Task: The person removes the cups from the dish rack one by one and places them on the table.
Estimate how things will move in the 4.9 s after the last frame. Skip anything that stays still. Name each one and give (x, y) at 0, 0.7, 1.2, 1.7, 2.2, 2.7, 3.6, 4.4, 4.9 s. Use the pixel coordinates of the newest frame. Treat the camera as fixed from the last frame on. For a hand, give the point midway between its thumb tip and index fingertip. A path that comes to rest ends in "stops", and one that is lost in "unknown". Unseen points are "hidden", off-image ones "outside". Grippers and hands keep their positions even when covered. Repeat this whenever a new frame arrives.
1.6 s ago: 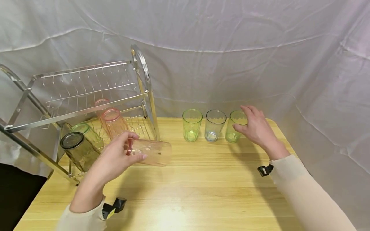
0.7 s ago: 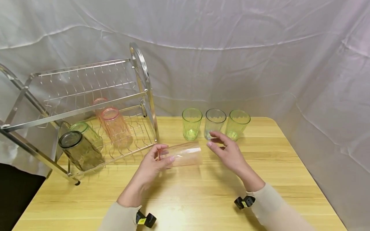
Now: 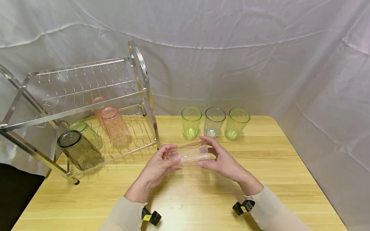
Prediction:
pink translucent cup: (188, 155) (189, 154) (205, 147) (224, 142) (250, 139) (261, 128) (260, 126) stops
left hand: (180, 153) (179, 151) (156, 146) (146, 150) (147, 152) stops
right hand: (199, 150) (202, 150) (213, 142) (228, 136) (251, 129) (261, 119) (259, 116) stops

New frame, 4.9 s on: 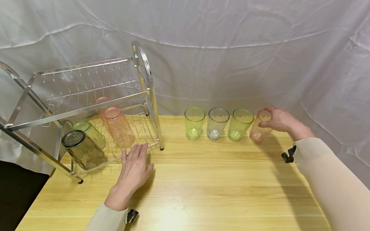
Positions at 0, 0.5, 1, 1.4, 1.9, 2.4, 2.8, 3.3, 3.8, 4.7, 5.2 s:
pink translucent cup: (120, 127) (120, 127) (120, 127) (120, 127) (120, 127) (120, 127) (121, 127) (120, 126) (121, 129) (126, 136) (144, 145)
right hand: (263, 116) (264, 117) (264, 117) (264, 116) (264, 117) (264, 117) (264, 117) (264, 117) (264, 116) (268, 110) (255, 120)

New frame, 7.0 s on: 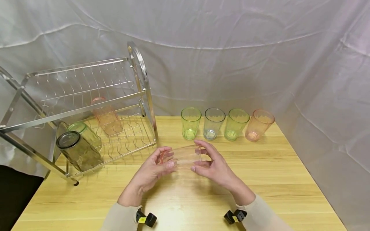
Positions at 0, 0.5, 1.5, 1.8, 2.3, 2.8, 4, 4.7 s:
pink translucent cup: (181, 158) (185, 154) (196, 144) (194, 144) stops
left hand: (174, 157) (170, 151) (141, 147) (141, 148) (142, 149) (142, 149) (143, 148) (115, 108)
right hand: (194, 154) (198, 149) (195, 135) (191, 135) stops

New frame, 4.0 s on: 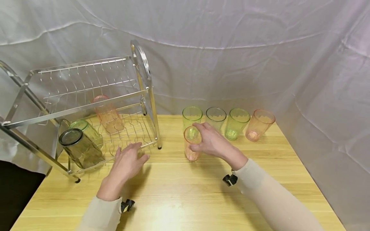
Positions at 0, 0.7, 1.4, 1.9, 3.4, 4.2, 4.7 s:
pink translucent cup: (109, 115) (109, 115) (109, 115) (110, 114) (134, 139) (172, 158) (183, 163)
left hand: (145, 147) (117, 107) (110, 101) (110, 100) (130, 134) (163, 155) (175, 158)
right hand: (192, 134) (192, 135) (193, 135) (193, 135) (192, 135) (205, 139) (196, 160)

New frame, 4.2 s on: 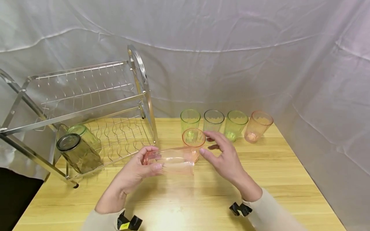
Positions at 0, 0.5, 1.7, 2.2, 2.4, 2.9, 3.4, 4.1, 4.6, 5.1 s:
pink translucent cup: (170, 161) (181, 165) (221, 152) (221, 145) (218, 146) stops
left hand: (161, 159) (173, 161) (134, 150) (137, 155) stops
right hand: (202, 141) (194, 162) (224, 146) (221, 138) (218, 139) (214, 138) stops

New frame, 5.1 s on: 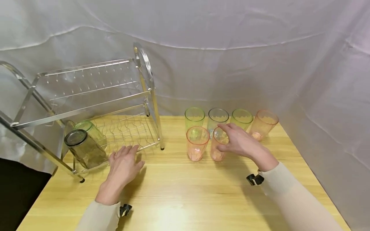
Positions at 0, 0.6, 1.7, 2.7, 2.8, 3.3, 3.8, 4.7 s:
dark gray translucent cup: (86, 149) (86, 149) (88, 151) (110, 144) (115, 144) (144, 153) (171, 161) (189, 165)
left hand: (142, 153) (132, 137) (89, 138) (107, 136) (111, 136) (138, 147) (164, 156) (181, 161)
right hand: (219, 135) (218, 135) (219, 135) (222, 131) (224, 130) (221, 139) (207, 150) (201, 166)

